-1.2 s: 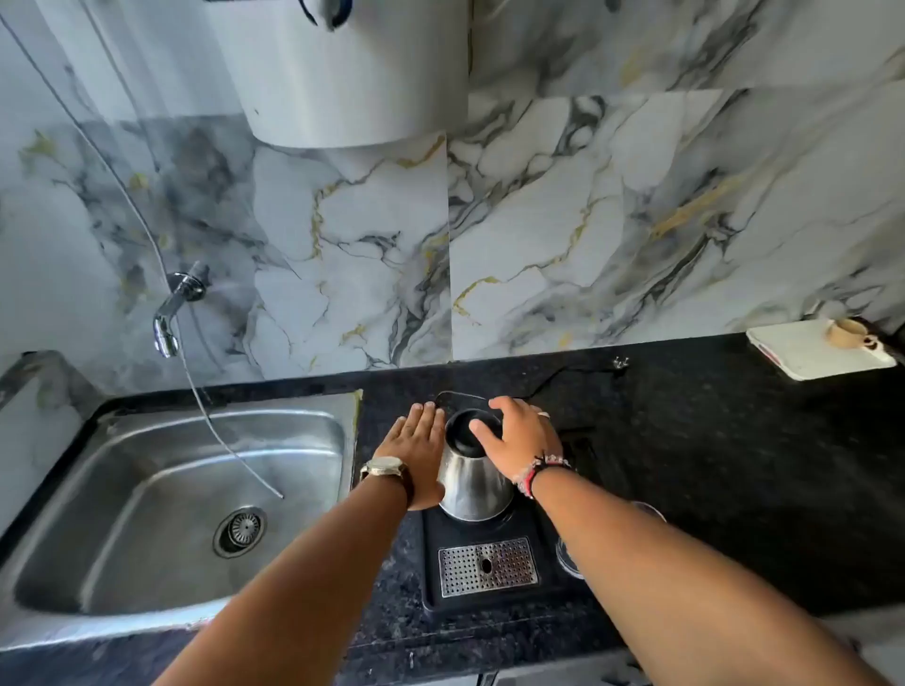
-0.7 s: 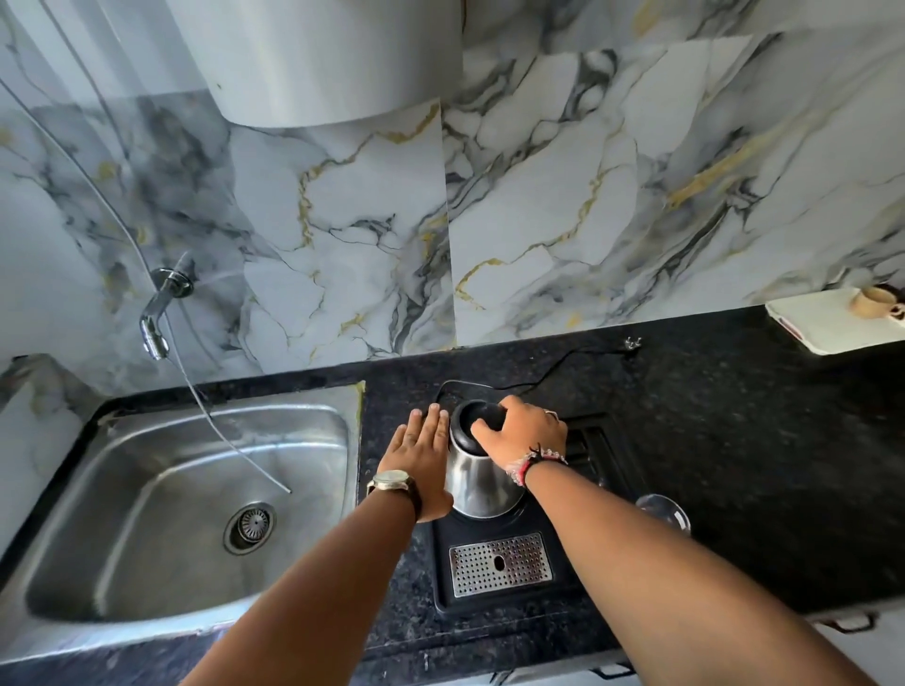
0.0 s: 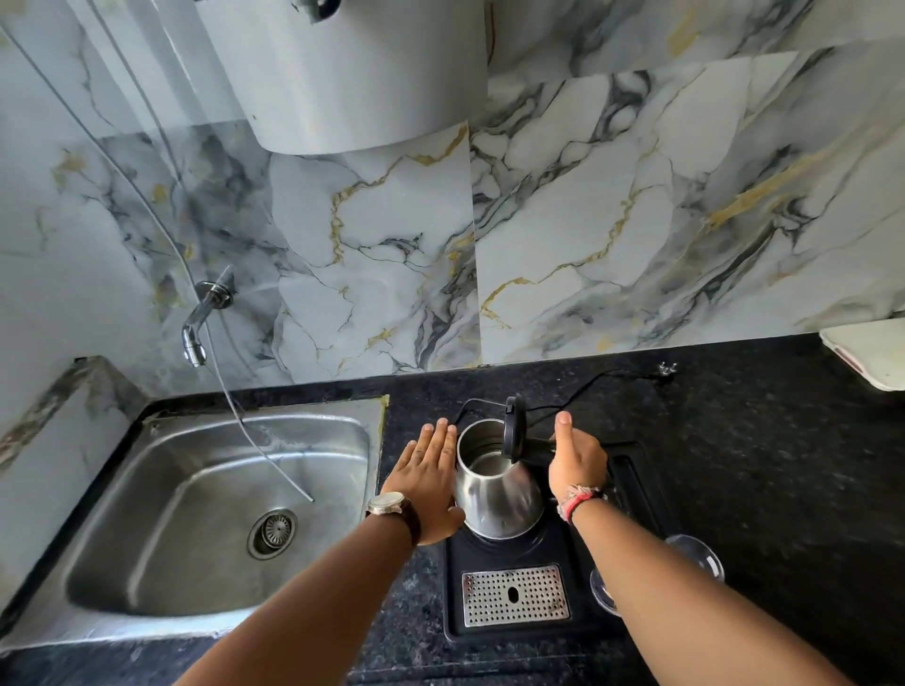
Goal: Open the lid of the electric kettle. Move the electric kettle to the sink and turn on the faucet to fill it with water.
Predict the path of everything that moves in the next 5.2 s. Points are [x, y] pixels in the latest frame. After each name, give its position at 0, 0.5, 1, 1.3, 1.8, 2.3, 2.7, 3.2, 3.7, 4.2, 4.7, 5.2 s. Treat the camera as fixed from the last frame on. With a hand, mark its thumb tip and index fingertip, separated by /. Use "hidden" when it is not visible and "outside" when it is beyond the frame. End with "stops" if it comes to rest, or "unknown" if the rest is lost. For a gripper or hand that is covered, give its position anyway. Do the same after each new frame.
steel electric kettle with black lid: [496, 485] [396, 443] [237, 444] [224, 423] [218, 419] [213, 420] [209, 423] [208, 424] [208, 427] [209, 425] [203, 420] [253, 421]
left hand: [460, 503]/[450, 424] [347, 453]/[348, 386] [180, 411]/[182, 389] [195, 342]/[183, 353] [199, 352]/[196, 354] [195, 409]/[194, 376] [193, 415]/[192, 382] [194, 417]/[192, 385] [169, 365]/[187, 352] [195, 346]/[175, 336] [179, 398]/[190, 379] [241, 410]/[243, 367]
right hand: [568, 411]/[555, 456] [455, 363]/[448, 409] [286, 375]/[295, 411] [266, 362]/[275, 400] [259, 360]/[270, 396] [263, 361]/[260, 394] [258, 364]/[254, 402] [253, 365]/[249, 399] [259, 370]/[255, 407] [264, 370]/[254, 405] [262, 365]/[259, 401] [315, 359]/[319, 396]

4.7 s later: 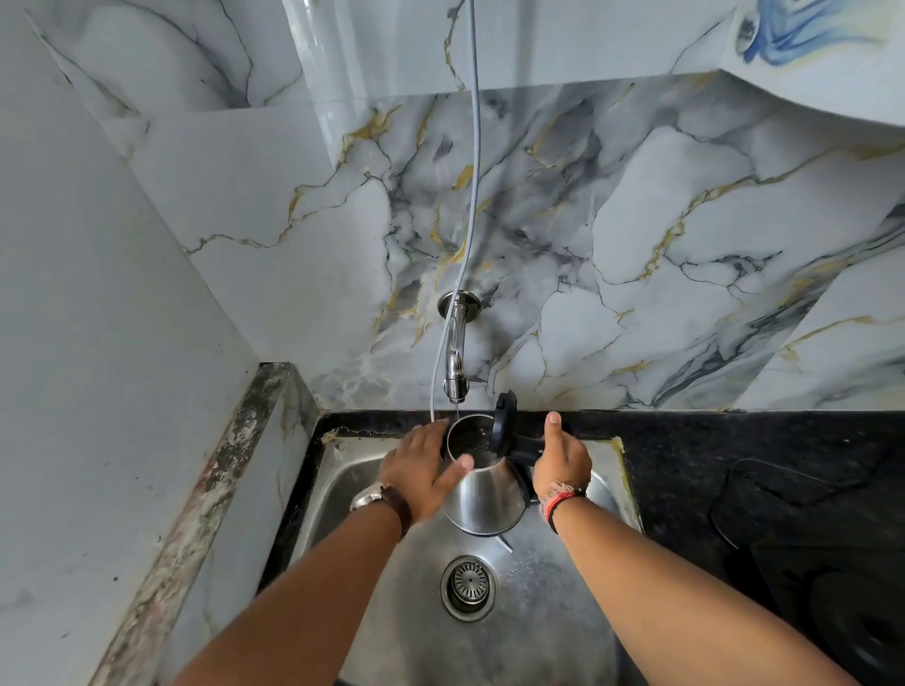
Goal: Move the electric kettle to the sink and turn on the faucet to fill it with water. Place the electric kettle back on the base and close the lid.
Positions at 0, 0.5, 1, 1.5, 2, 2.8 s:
steel electric kettle with black lid: [484, 481] [617, 515] outside outside outside outside
left hand: [468, 454]/[443, 417] [606, 498]/[556, 421] outside/[838, 518] outside outside/[902, 552] outside
right hand: [555, 413]/[538, 456] [729, 440]/[680, 478] outside outside outside outside

